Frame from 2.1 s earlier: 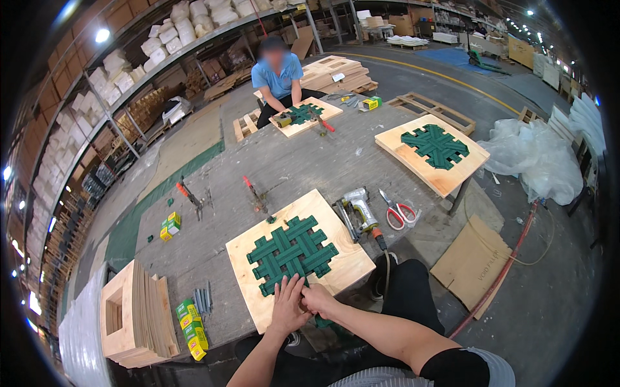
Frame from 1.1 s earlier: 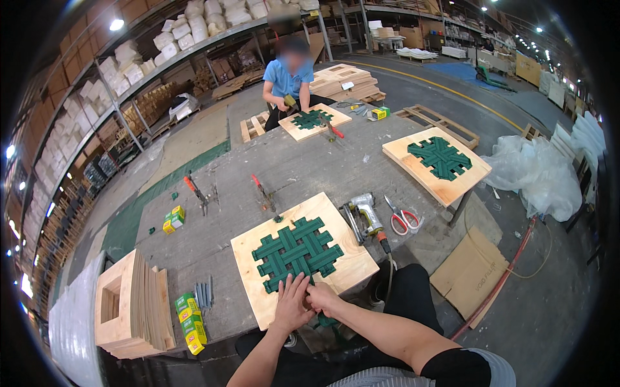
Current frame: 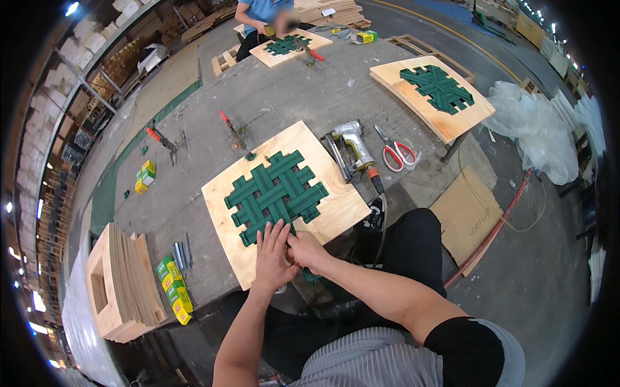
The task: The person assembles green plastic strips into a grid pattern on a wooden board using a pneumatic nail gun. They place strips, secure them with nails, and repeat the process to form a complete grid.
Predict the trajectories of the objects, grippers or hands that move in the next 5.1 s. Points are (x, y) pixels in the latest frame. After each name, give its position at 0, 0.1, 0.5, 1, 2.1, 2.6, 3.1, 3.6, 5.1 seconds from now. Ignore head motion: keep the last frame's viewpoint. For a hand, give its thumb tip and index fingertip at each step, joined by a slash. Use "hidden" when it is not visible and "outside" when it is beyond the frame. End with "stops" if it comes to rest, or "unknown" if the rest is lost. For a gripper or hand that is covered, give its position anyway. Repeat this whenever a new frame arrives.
long green webbing strap: (289, 223) (291, 223) (279, 227) hidden (293, 244) (305, 242) (299, 236) (299, 241) hidden
left hand: (299, 261)/(287, 225) (300, 260)/(289, 224) (312, 251)/(296, 219) (313, 255)/(291, 220) (289, 319)/(282, 309) (337, 317)/(336, 303) (335, 320)/(333, 307) (334, 321)/(332, 308) (339, 306)/(340, 295)
right hand: (286, 232)/(285, 247) (287, 231)/(286, 246) (298, 222)/(298, 232) (294, 216)/(294, 222) (306, 258)/(306, 263) (316, 255)/(314, 261) (308, 252)/(306, 257) (310, 256)/(307, 262) (291, 252)/(296, 253)

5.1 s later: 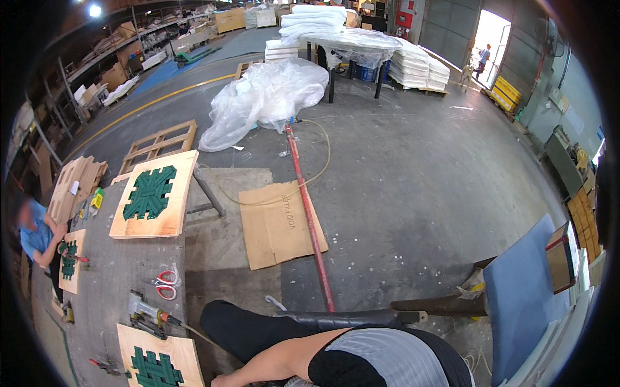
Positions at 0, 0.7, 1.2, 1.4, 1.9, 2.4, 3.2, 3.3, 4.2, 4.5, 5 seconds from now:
right hand: outside outside (224, 382)/(221, 377) outside outside outside outside outside outside (250, 345)/(257, 348) (350, 296)/(356, 287)

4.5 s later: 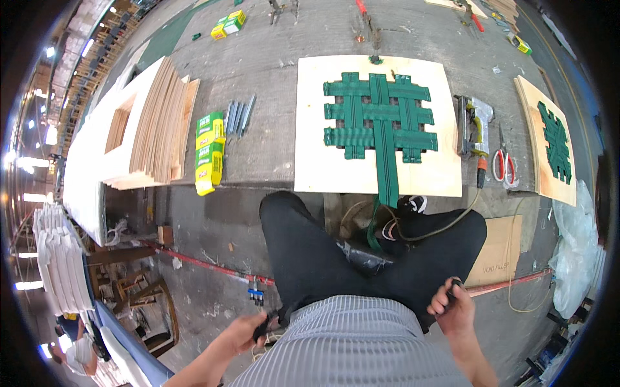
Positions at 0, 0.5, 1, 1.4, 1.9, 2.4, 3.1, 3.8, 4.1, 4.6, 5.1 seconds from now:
black waist pouch: hidden hidden hidden hidden (412, 370) (483, 344) (410, 224) (400, 129) (384, 136) (373, 144) (364, 130)
left hand: (264, 314)/(274, 322) (278, 313)/(284, 322) (281, 303)/(285, 310) (284, 301)/(287, 305) (267, 291)/(271, 291) (430, 298)/(459, 274) (370, 201)/(399, 189) (375, 116)/(393, 117) (354, 120)/(355, 113) (390, 201)/(378, 188) (372, 197)/(384, 191)
right hand: (458, 285)/(450, 287) (446, 357)/(447, 359) (436, 358)/(438, 364) (426, 372)/(429, 380) outside outside (464, 316)/(488, 288) (293, 10)/(311, 28) (256, 43)/(272, 50) (244, 133)/(272, 127) (393, 188)/(398, 181)

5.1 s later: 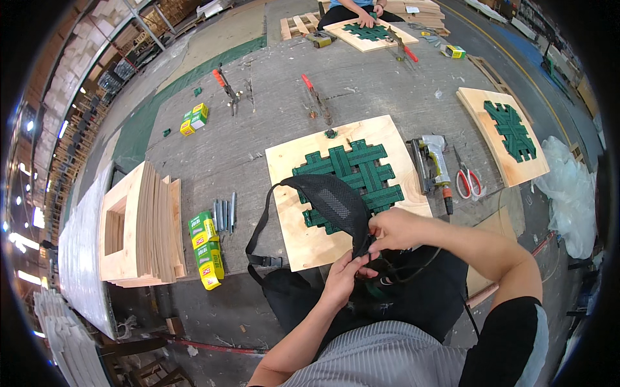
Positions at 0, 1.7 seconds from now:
black waist pouch: (337, 203) (333, 215)
left hand: (359, 258)/(368, 249) (303, 225)/(305, 213)
right hand: (374, 245)/(378, 238) (367, 207)/(360, 200)

